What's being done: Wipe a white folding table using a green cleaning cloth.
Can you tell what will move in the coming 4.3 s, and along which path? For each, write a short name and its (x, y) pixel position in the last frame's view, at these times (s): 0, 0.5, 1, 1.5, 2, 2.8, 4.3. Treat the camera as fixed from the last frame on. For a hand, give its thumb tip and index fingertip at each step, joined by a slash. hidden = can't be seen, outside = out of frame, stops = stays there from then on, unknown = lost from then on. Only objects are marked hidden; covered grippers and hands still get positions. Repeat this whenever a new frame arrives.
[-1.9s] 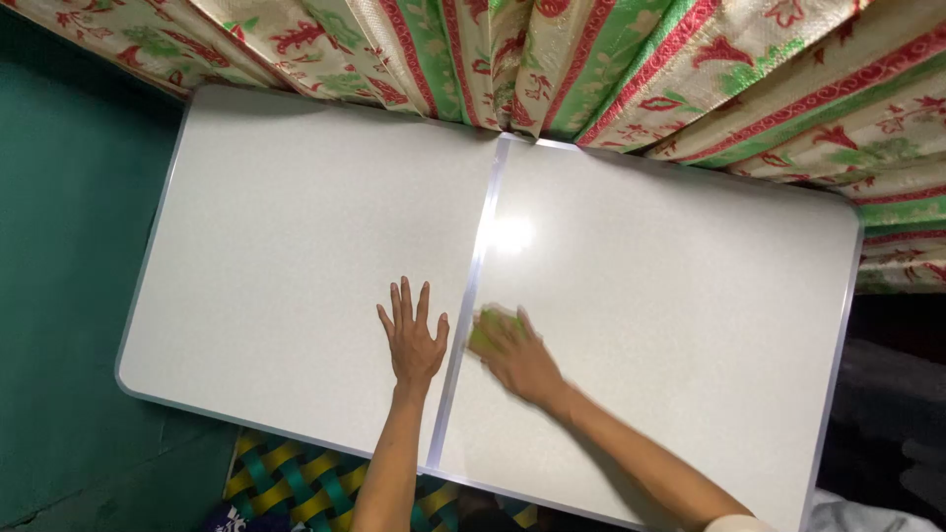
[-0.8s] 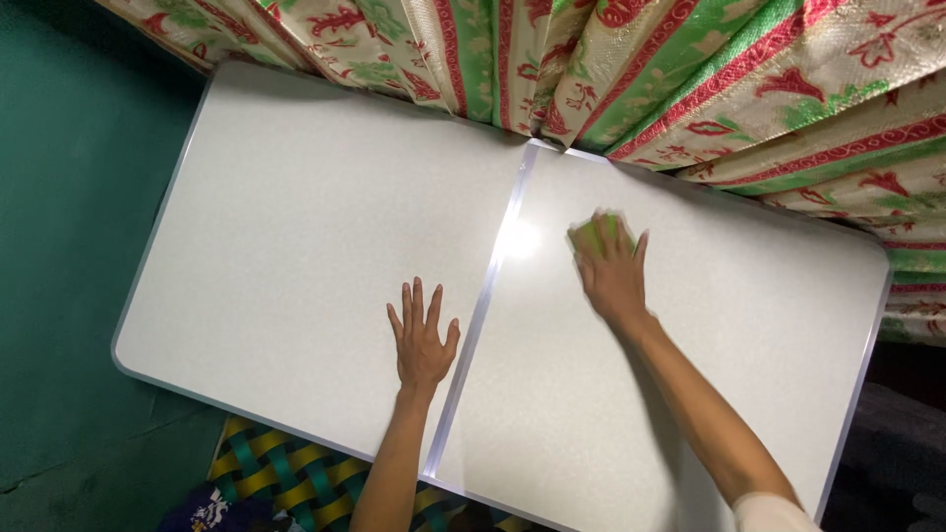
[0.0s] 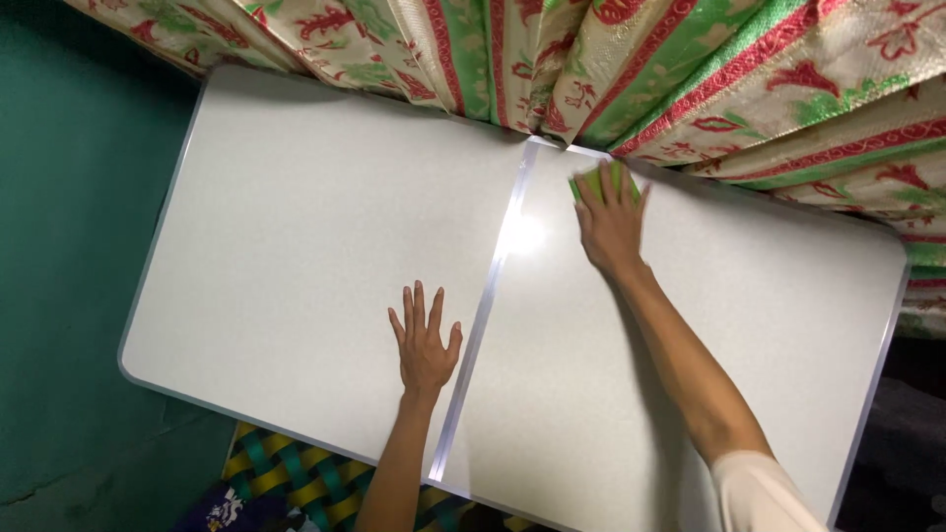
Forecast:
green cleaning cloth: (605, 188) (504, 358) (545, 340) (601, 476) (518, 467) (554, 466) (590, 428)
left hand: (457, 324)/(439, 290) (458, 325)/(441, 290) (459, 326)/(440, 292) (459, 326)/(439, 291) (464, 327)/(445, 291) (477, 327)/(441, 285) (472, 329)/(445, 294)
right hand: (577, 205)/(577, 175) (487, 391)/(474, 360) (515, 358)/(517, 325) (575, 489)/(577, 458) (489, 484)/(488, 450) (530, 497)/(519, 462) (572, 459)/(557, 428)

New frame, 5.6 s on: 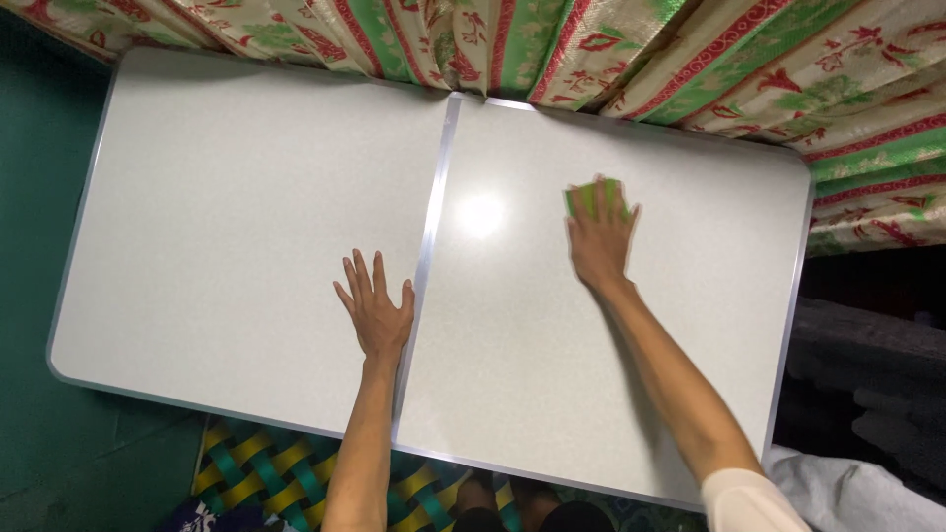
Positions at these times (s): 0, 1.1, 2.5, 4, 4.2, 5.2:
green cleaning cloth: (596, 202) (523, 172) (484, 382) (717, 463) (638, 466) (726, 474)
left hand: (409, 284)/(376, 254) (410, 284)/(377, 253) (415, 286)/(384, 255) (540, 456)/(519, 414) (552, 458)/(531, 415) (551, 455)/(525, 411)
right hand: (569, 220)/(573, 187) (502, 194)/(497, 162) (466, 412)/(452, 381) (687, 465)/(703, 437) (625, 486)/(621, 452) (704, 487)/(707, 456)

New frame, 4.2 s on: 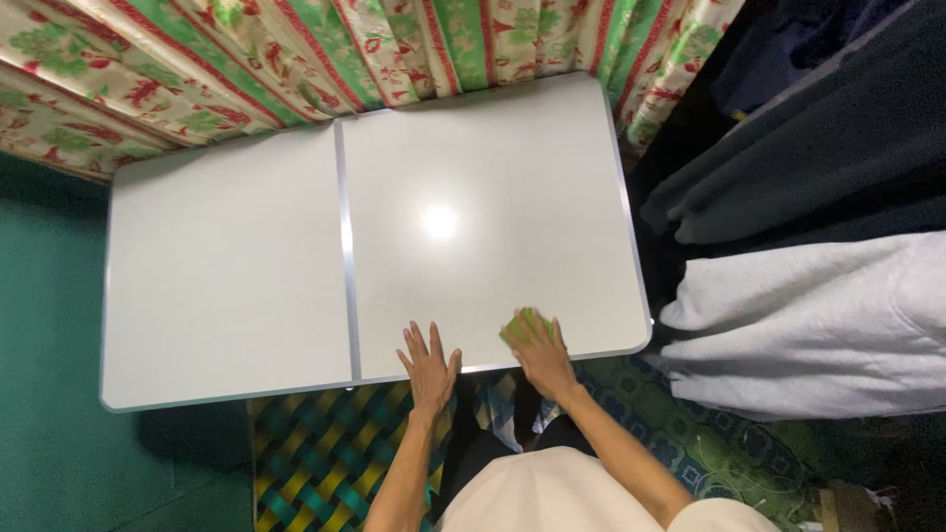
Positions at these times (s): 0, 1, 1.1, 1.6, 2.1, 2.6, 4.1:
green cleaning cloth: (526, 330) (597, 308) (603, 304) (539, 305) (397, 349) (403, 280) (396, 300)
left hand: (459, 350)/(430, 322) (461, 351)/(428, 323) (460, 352)/(427, 324) (383, 346)/(356, 322) (328, 340)/(299, 316) (323, 340)/(292, 316) (334, 344)/(296, 314)
right hand: (521, 349)/(509, 324) (585, 326)/(578, 300) (581, 317)/(583, 289) (522, 319)/(522, 290) (390, 375)/(371, 355) (389, 298)/(383, 272) (387, 320)/(383, 297)

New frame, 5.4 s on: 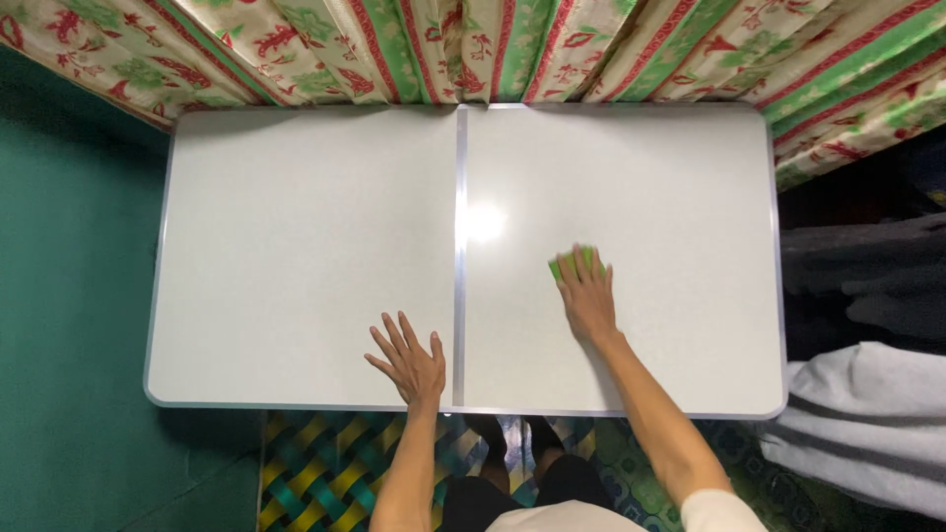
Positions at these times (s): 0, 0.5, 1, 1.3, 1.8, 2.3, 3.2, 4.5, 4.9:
green cleaning cloth: (576, 267) (536, 333) (525, 268) (584, 278) (505, 263) (592, 169) (527, 146) (489, 212) (493, 346)
left hand: (435, 335)/(397, 313) (429, 312)/(390, 299) (446, 277)/(413, 253) (450, 274)/(415, 249) (455, 277)/(416, 250) (453, 276)/(416, 250) (453, 276)/(415, 249) (454, 275)/(416, 252) (449, 283)/(424, 255)
right hand: (560, 282)/(558, 252) (521, 359)/(506, 331) (513, 290)/(501, 266) (574, 297)/(569, 270) (495, 288)/(482, 263) (574, 183)/(571, 155) (511, 168)/(505, 139) (474, 237)/(463, 210) (477, 374)/(463, 345)

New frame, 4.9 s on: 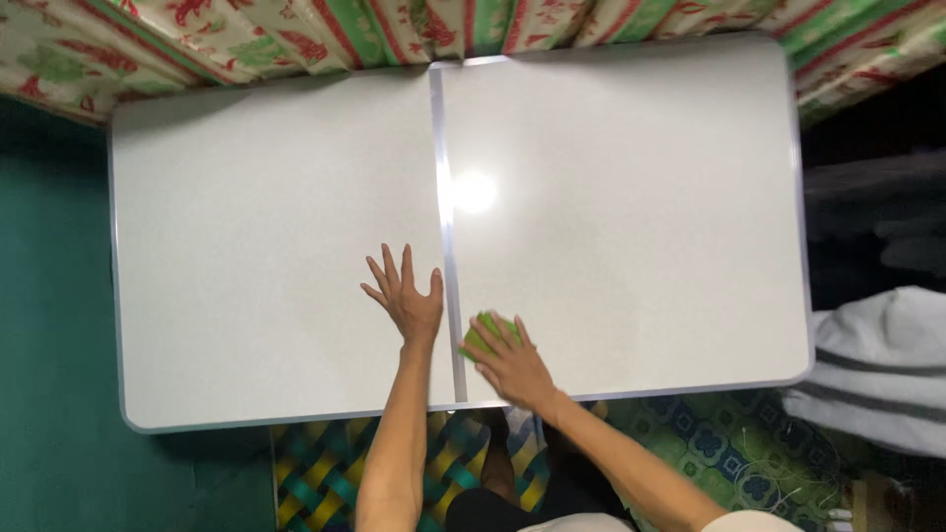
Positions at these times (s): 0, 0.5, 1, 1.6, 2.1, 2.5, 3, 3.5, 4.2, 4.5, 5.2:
green cleaning cloth: (491, 337) (620, 314) (576, 372) (571, 349) (651, 258) (673, 345) (605, 313) (717, 301) (766, 309) (700, 340) (721, 292)
left hand: (437, 274)/(408, 247) (445, 298)/(414, 266) (453, 285)/(422, 259) (459, 280)/(425, 254) (460, 277)/(426, 251) (464, 275)/(430, 249) (462, 277)/(427, 252) (464, 279)/(432, 253) (464, 272)/(430, 246) (464, 270)/(430, 245) (466, 277)/(430, 253)
right hand: (476, 368)/(459, 339) (593, 328)/(597, 296) (560, 397)/(547, 368) (559, 379)/(540, 352) (632, 280)/(626, 249) (658, 365)/(640, 338) (591, 337)/(581, 305) (689, 307)/(700, 278) (735, 310)/(753, 283) (671, 353)/(677, 321) (698, 308)/(701, 276)

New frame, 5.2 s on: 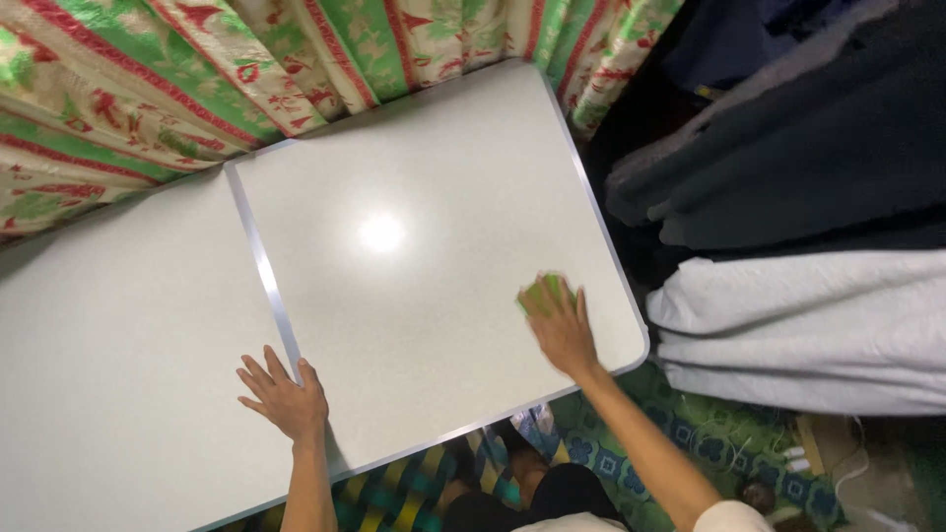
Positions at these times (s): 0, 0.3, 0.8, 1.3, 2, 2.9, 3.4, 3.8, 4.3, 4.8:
green cleaning cloth: (545, 297) (586, 328) (502, 327) (578, 239) (575, 233) (544, 225) (562, 271) (436, 311) (477, 260) (453, 379)
left hand: (304, 360)/(266, 349) (312, 362)/(275, 350) (311, 364)/(272, 352) (310, 364)/(273, 353) (312, 367)/(276, 355) (313, 364)/(275, 353) (315, 369)/(277, 356) (315, 372)/(277, 359) (318, 376)/(281, 363) (315, 379)/(275, 366)
right hand: (530, 318)/(524, 288) (572, 350)/(561, 321) (493, 351)/(476, 326) (559, 256)/(558, 225) (554, 243)/(553, 214) (525, 240)/(522, 210) (548, 287)/(546, 257) (425, 335)/(412, 308) (455, 277)/(448, 250) (448, 410)/(428, 388)

